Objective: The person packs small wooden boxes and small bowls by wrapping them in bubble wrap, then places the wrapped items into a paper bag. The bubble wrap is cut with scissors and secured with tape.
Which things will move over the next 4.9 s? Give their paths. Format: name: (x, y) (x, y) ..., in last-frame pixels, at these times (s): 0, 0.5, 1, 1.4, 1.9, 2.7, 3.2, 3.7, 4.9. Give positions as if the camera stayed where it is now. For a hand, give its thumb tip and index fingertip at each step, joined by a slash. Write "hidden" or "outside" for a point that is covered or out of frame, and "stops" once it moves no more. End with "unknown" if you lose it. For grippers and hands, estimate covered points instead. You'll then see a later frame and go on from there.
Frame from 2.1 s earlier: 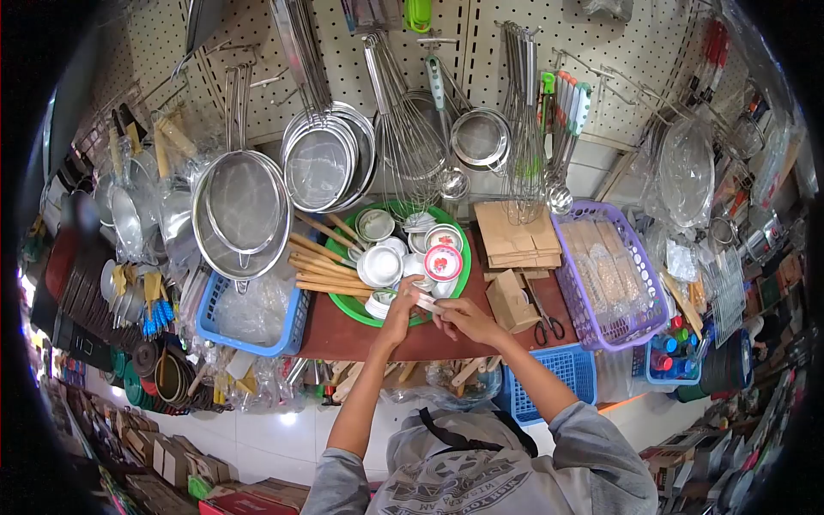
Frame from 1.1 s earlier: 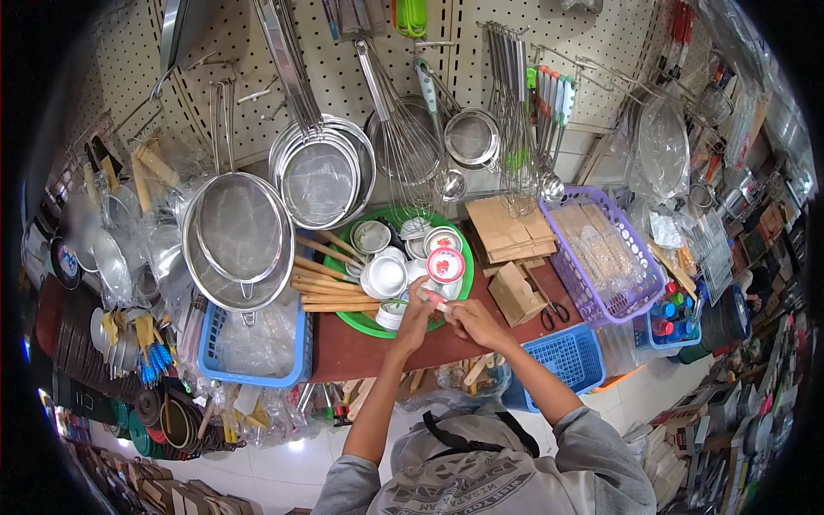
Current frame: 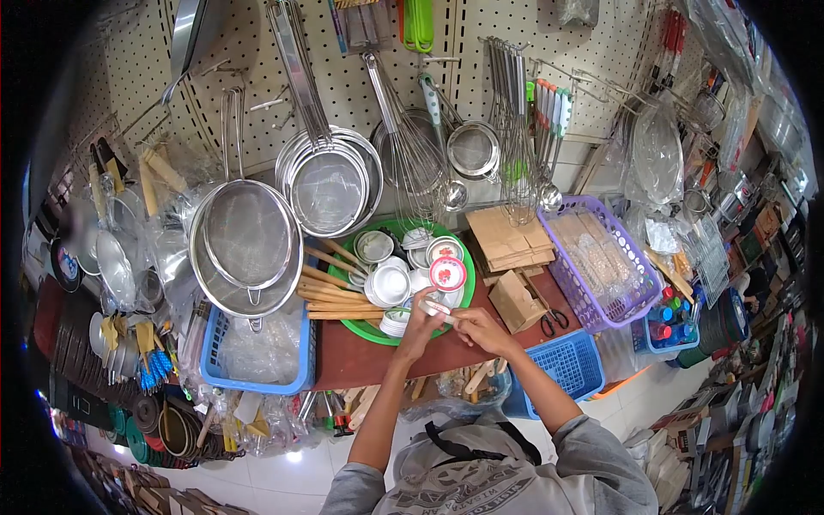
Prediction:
left hand: (439, 310)/(436, 288) (437, 308)/(437, 289) (434, 306)/(432, 286) (439, 308)/(437, 289) (438, 307)/(440, 292) (431, 305)/(434, 289) (429, 305)/(430, 288) (436, 300)/(432, 285) (424, 298)/(425, 289)
right hand: (458, 324)/(460, 334) (458, 323)/(461, 332) (457, 321)/(462, 331) (457, 322)/(458, 332) (457, 321)/(458, 333) (457, 320)/(461, 331) (459, 317)/(465, 328) (462, 310)/(467, 321) (460, 309)/(467, 317)

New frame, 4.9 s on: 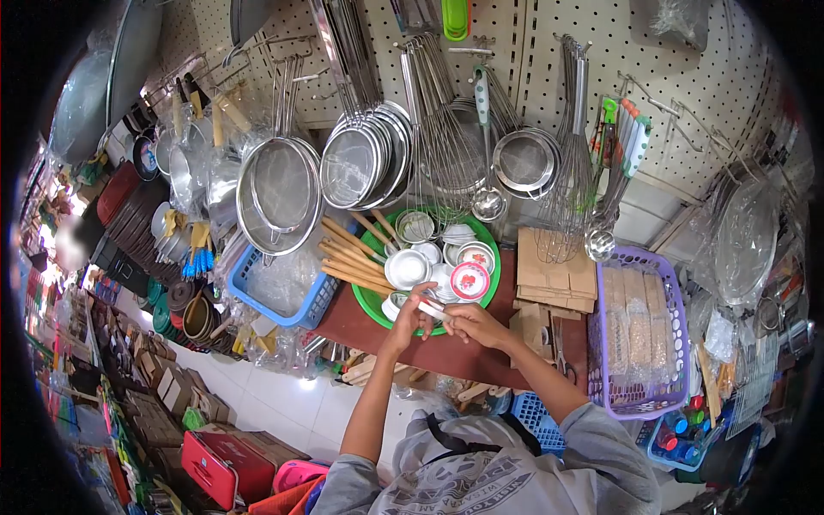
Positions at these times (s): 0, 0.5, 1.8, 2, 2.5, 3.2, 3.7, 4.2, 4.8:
left hand: (419, 296)/(433, 287) (420, 295)/(435, 286) (434, 309)/(444, 295) (430, 303)/(444, 295) (417, 295)/(443, 295) (423, 296)/(442, 297) (426, 302)/(440, 306) (415, 297)/(443, 309) (420, 306)/(441, 304)
right hand: (449, 321)/(453, 332) (448, 323)/(450, 334) (445, 336)/(440, 346) (443, 336)/(440, 346) (443, 334)/(436, 340) (442, 327)/(446, 341) (430, 332)/(435, 345) (431, 334)/(441, 331) (430, 330)/(428, 333)

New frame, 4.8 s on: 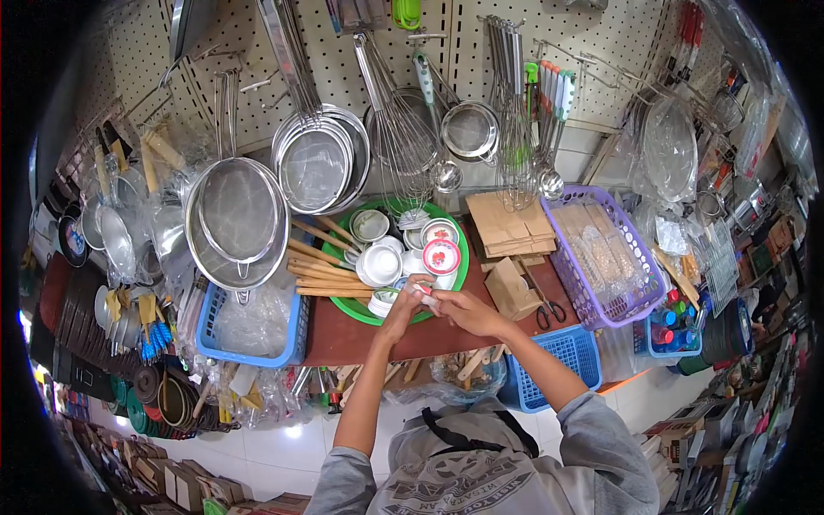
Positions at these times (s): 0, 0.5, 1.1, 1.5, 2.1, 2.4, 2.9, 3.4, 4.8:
right hand: (435, 306)/(433, 311) (433, 305)/(413, 299) (434, 301)/(427, 315) (436, 304)/(431, 316) stops

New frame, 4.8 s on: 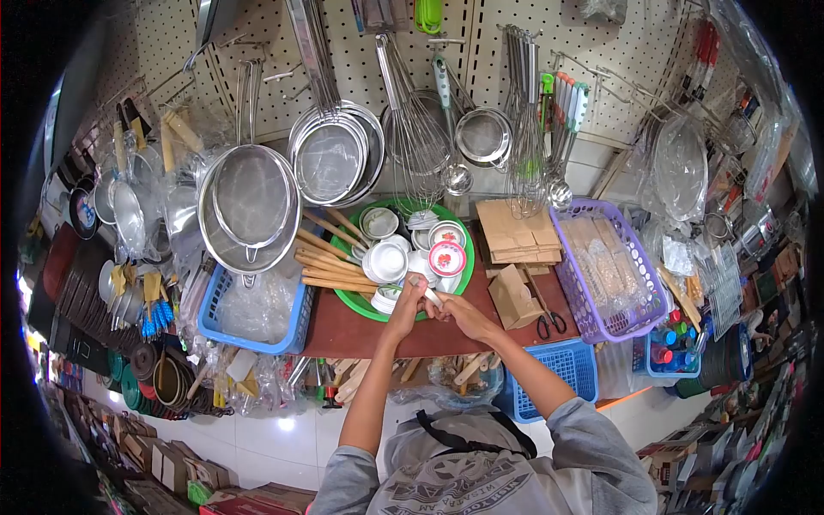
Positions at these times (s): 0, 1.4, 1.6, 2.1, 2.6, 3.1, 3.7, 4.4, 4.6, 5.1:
roll of clear tape: (431, 299) (504, 312) (516, 317) (520, 319) (524, 300) (533, 287) (515, 297) stops
left hand: (422, 280)/(425, 283) (481, 291)/(486, 308) (498, 294)/(495, 308) (511, 302)/(497, 316) (523, 309)/(509, 295) (543, 315)/(521, 272) (526, 316)/(514, 307) (535, 310)/(519, 306) (538, 306)/(522, 306) (525, 310)/(512, 302)
right hand: (441, 307)/(435, 315) (529, 319)/(524, 303) (543, 319)/(538, 312) (548, 320)/(551, 314) (548, 301)/(552, 292) (547, 292)/(552, 285) (530, 299)/(529, 297) (530, 300)/(528, 302) stops

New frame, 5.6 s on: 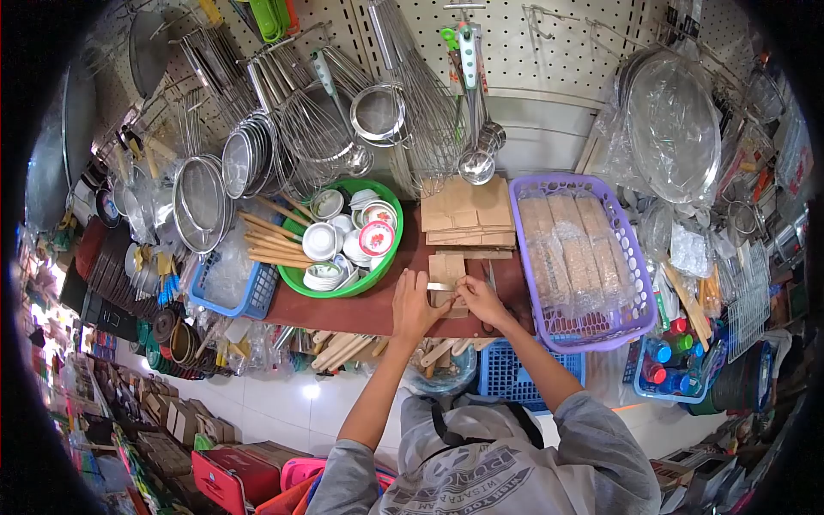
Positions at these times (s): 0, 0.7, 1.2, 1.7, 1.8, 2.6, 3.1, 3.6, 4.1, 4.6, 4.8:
roll of clear tape: (438, 287) (436, 282) (426, 281) (415, 278) (414, 277) (415, 269) stops
left hand: (449, 295)/(424, 282) (450, 295)/(425, 277) (444, 301)/(426, 277) (438, 300)/(422, 271) (438, 299)/(421, 267) (436, 296)/(428, 262) stops
right hand: (456, 289)/(456, 291) (453, 286)/(450, 290) (448, 286)/(447, 288) (446, 288)/(449, 288) (446, 288)/(450, 288) (450, 277)/(454, 278) (451, 281)/(454, 283) (450, 281)/(456, 282) (451, 281)/(457, 277) (458, 278)/(461, 275) (472, 291)/(480, 277)

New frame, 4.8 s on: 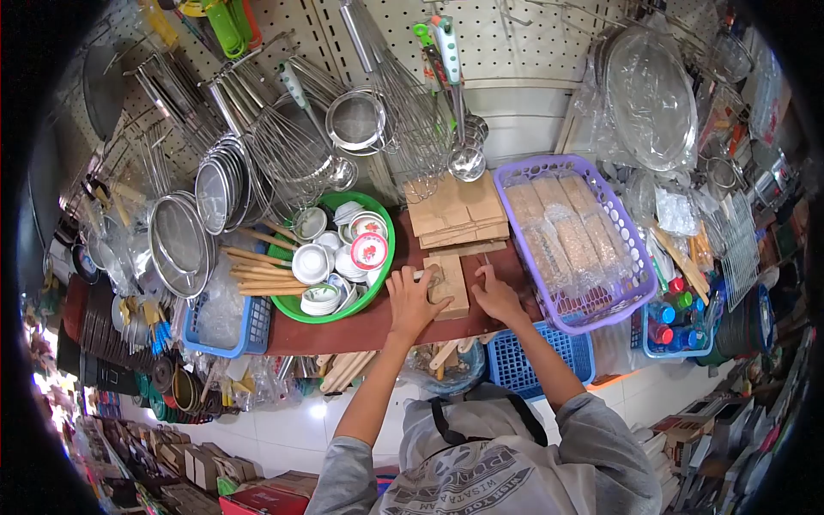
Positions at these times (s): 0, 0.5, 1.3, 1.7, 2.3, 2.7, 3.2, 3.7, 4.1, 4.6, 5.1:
black-handled scissors: (496, 283) (499, 289) (486, 305) (470, 276) (461, 264) (461, 264) (461, 267) (461, 266) (463, 272) (466, 316) (450, 333)
left hand: (449, 299)/(434, 270) (450, 301)/(433, 267) (448, 302)/(433, 270) (449, 302)/(433, 273) (449, 302)/(437, 274) (448, 301)/(436, 272) (436, 301)/(430, 277) (429, 300)/(428, 274) stops
right hand: (475, 288)/(481, 273) (487, 318)/(502, 285) (483, 329)/(491, 311) (461, 301)/(471, 283) (450, 283)/(465, 271) (452, 283)/(464, 272) (449, 283)/(463, 272) (449, 284)/(463, 273) (454, 284)/(469, 278) (461, 317)/(468, 336) (441, 337)/(450, 357)

